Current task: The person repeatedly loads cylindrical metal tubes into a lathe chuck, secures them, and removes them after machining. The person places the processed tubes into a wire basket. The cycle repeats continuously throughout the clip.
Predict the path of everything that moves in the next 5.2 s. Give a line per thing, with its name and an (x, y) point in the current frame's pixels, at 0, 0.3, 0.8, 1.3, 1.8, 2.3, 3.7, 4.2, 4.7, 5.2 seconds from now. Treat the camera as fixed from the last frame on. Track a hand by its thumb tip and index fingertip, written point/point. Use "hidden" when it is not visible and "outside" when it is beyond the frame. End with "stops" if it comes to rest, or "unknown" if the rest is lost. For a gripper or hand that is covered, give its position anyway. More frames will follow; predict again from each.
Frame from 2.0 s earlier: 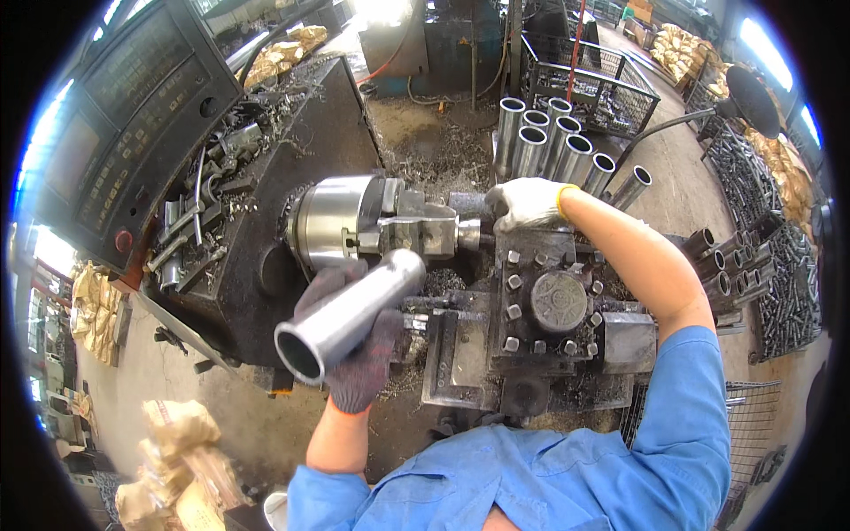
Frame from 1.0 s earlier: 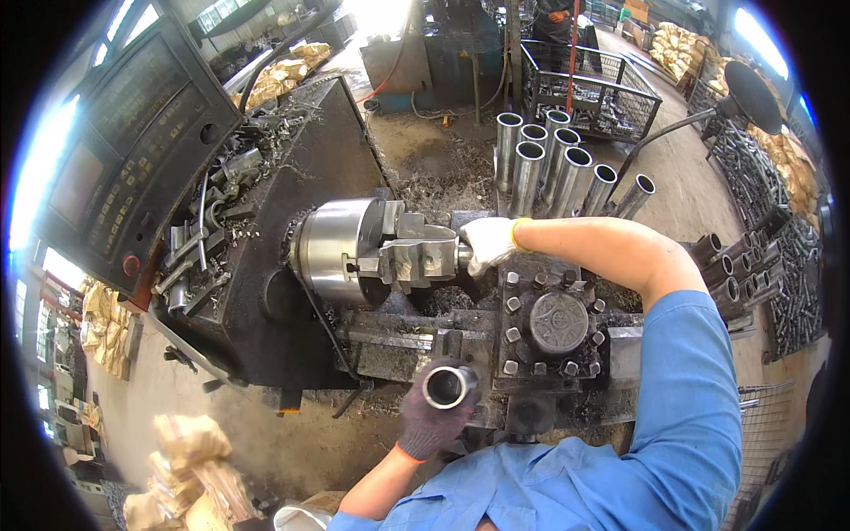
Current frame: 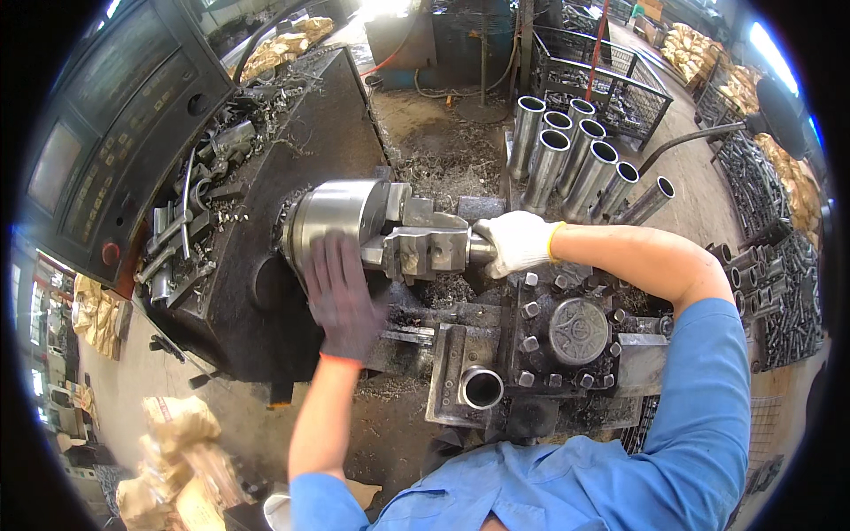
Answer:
steel tube: (478, 386) (478, 386) (455, 369) (359, 339) (459, 364) hidden (392, 365) (405, 416) (517, 231) (479, 241)
steel tube: (478, 250) (472, 243) (471, 240) (473, 238) (478, 245) (497, 389) (551, 435) stops
split metal sleeve: hidden hidden hidden hidden hidden (512, 380) (444, 387) (418, 430) (517, 230) (482, 241)
left hand: (373, 286)/(346, 236) (370, 240)/(367, 178) (486, 381)/(469, 339) (416, 306)/(382, 291) (490, 380)/(481, 356) (452, 449)/(429, 393) (348, 333)/(388, 324) (371, 384)/(426, 353) (384, 350)/(390, 340) (284, 401)/(293, 401)
right hand: (493, 273)/(489, 236) (477, 265)/(484, 243) (474, 264)/(471, 247) (476, 264)/(478, 247) (493, 270)/(498, 254) (512, 445)/(547, 368) (457, 402)/(464, 390) (405, 483)/(428, 425) (556, 238)/(539, 203) (506, 268)/(509, 240)

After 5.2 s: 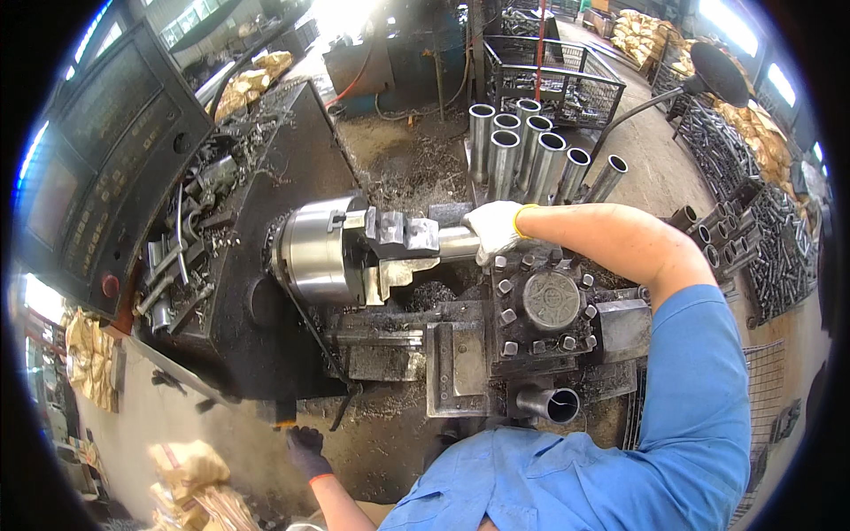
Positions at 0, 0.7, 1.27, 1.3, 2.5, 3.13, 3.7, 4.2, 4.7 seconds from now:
steel tube: (549, 404) (549, 404) (549, 404) (549, 404) (550, 394) outside outside hidden hidden
left hand: (289, 425)/(298, 424) (281, 429)/(293, 426) (268, 425)/(285, 431) (269, 423)/(285, 429) (444, 456)/(440, 444) outside outside outside unknown
right hand: (480, 263)/(479, 238) (471, 271)/(464, 237) (457, 254)/(453, 219) (460, 251)/(457, 213) (529, 413)/(533, 370) outside outside unknown

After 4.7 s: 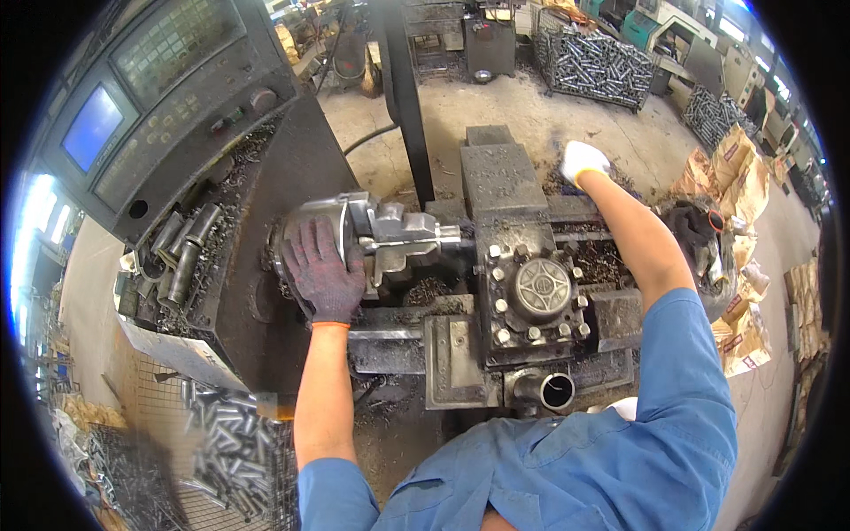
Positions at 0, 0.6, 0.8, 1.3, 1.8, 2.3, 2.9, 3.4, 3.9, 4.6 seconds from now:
steel tube: (545, 389) (545, 389) (545, 389) (545, 389) (545, 389) (545, 389) (411, 414) (386, 385) (389, 293) (458, 233)
steel tube: (446, 236) (437, 236) (468, 229) (512, 238) (434, 388) (609, 442) hidden hidden hidden hidden
split metal sleeve: hidden hidden (462, 231) (523, 230) (443, 382) (420, 407) (422, 397) (408, 380) (414, 287) (455, 232)
left hand: (356, 249)/(320, 219) (356, 252)/(321, 222) (356, 253)/(319, 223) (399, 278)/(349, 233) (445, 370)/(443, 350) (405, 374)/(430, 381) (397, 375)/(431, 381) (361, 350)/(392, 343) (341, 360)/(345, 316) (270, 426)/(285, 430)
right hand: (553, 159)/(561, 159) (454, 259)/(458, 247) (505, 242)/(497, 214) (525, 312)/(526, 243) (440, 417)/(449, 420) (605, 472)/(612, 472) (444, 391)/(448, 369) (411, 397)/(408, 349) (445, 326)/(432, 253) (486, 259)/(490, 238)

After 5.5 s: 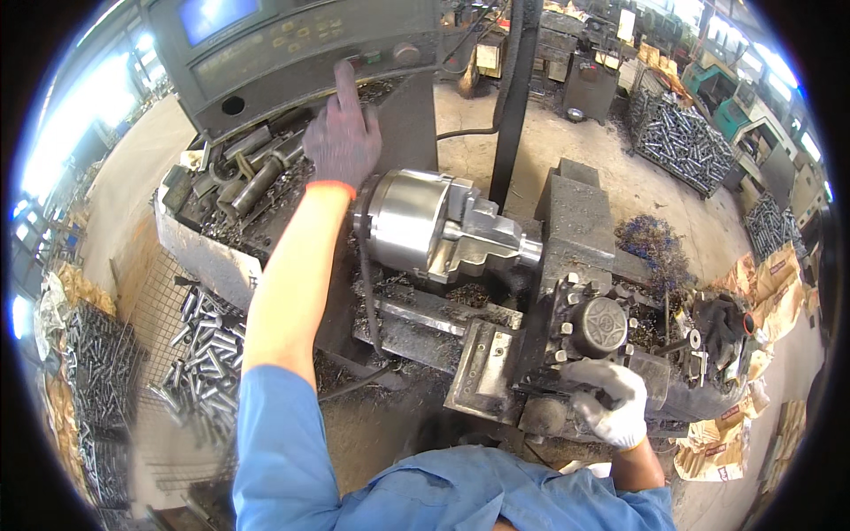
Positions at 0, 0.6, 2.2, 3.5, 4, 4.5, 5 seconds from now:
left hand: (369, 114)/(339, 71) outside (157, 469)/(142, 465) outside outside unknown
right hand: (571, 399)/(571, 377) (387, 448)/(379, 439) (216, 380)/(222, 379) outside unknown

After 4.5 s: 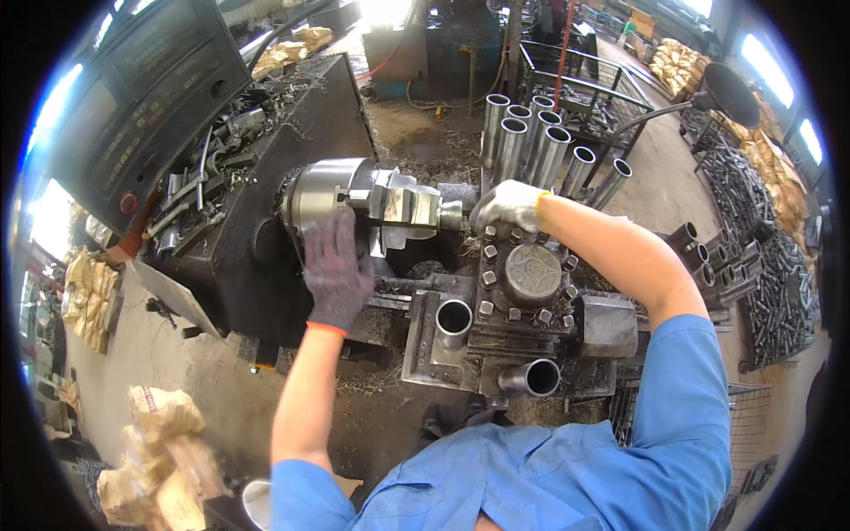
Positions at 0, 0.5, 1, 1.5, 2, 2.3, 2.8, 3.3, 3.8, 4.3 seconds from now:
steel tube: (446, 215) (446, 215) (446, 215) (449, 215) (448, 211) (450, 214) (476, 223) (484, 192) (425, 380) (560, 416)
split metal sleeve: hidden hidden hidden hidden hidden hidden (471, 227) (504, 194) (432, 378) (436, 381)
left hand: (366, 259)/(349, 213) (359, 203)/(360, 165) (367, 188)/(367, 152) (368, 202)/(359, 153) (372, 200)/(361, 155) (370, 202)/(361, 157) (369, 200)/(361, 159) (394, 227)/(373, 170) (407, 352)/(411, 343) (457, 399)/(441, 355)
right hand: (471, 229)/(463, 225) (465, 233)/(466, 232) (509, 144)/(514, 137) (463, 234)/(456, 208) (468, 237)/(460, 204) (463, 233)/(460, 209) (473, 227)/(474, 235) (508, 249)/(537, 205) (436, 422)/(463, 417) (527, 434)/(542, 375)

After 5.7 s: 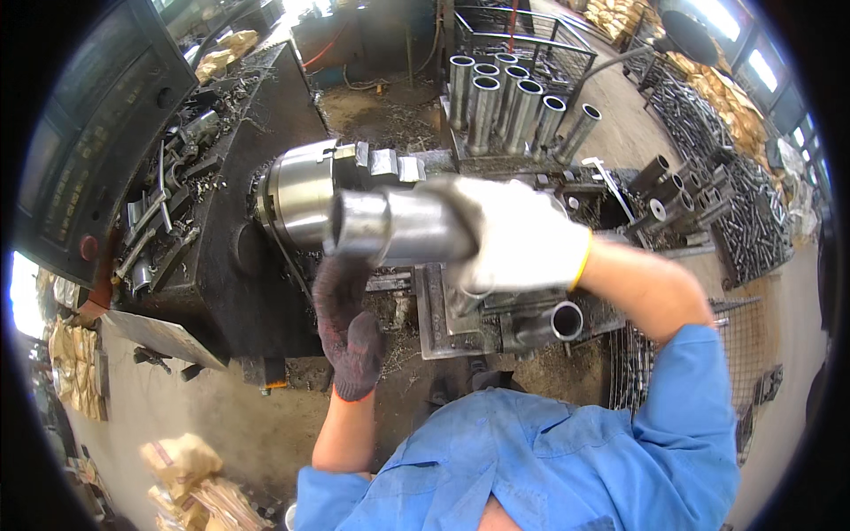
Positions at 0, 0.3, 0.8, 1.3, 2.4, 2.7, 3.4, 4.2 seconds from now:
steel tube: (547, 323) (547, 323) (547, 323) (547, 323) (538, 309) (453, 406) outside outside
steel tube: (402, 226) (455, 174) (451, 183) (438, 178) (438, 178) hidden hidden hidden
split metal sleeve: (425, 226) (456, 175) (444, 185) hidden hidden hidden hidden hidden
left hand: (349, 319)/(338, 261) (335, 364)/(332, 351) (257, 404)/(276, 399) (254, 392)/(260, 392) (451, 442)/(439, 435) (437, 499)/(425, 492) outside outside
right hand: (461, 270)/(435, 193) (490, 182)/(475, 159) (469, 205)/(464, 184) (508, 174)/(496, 142) (546, 335)/(547, 296) (453, 416)/(458, 411) outside outside

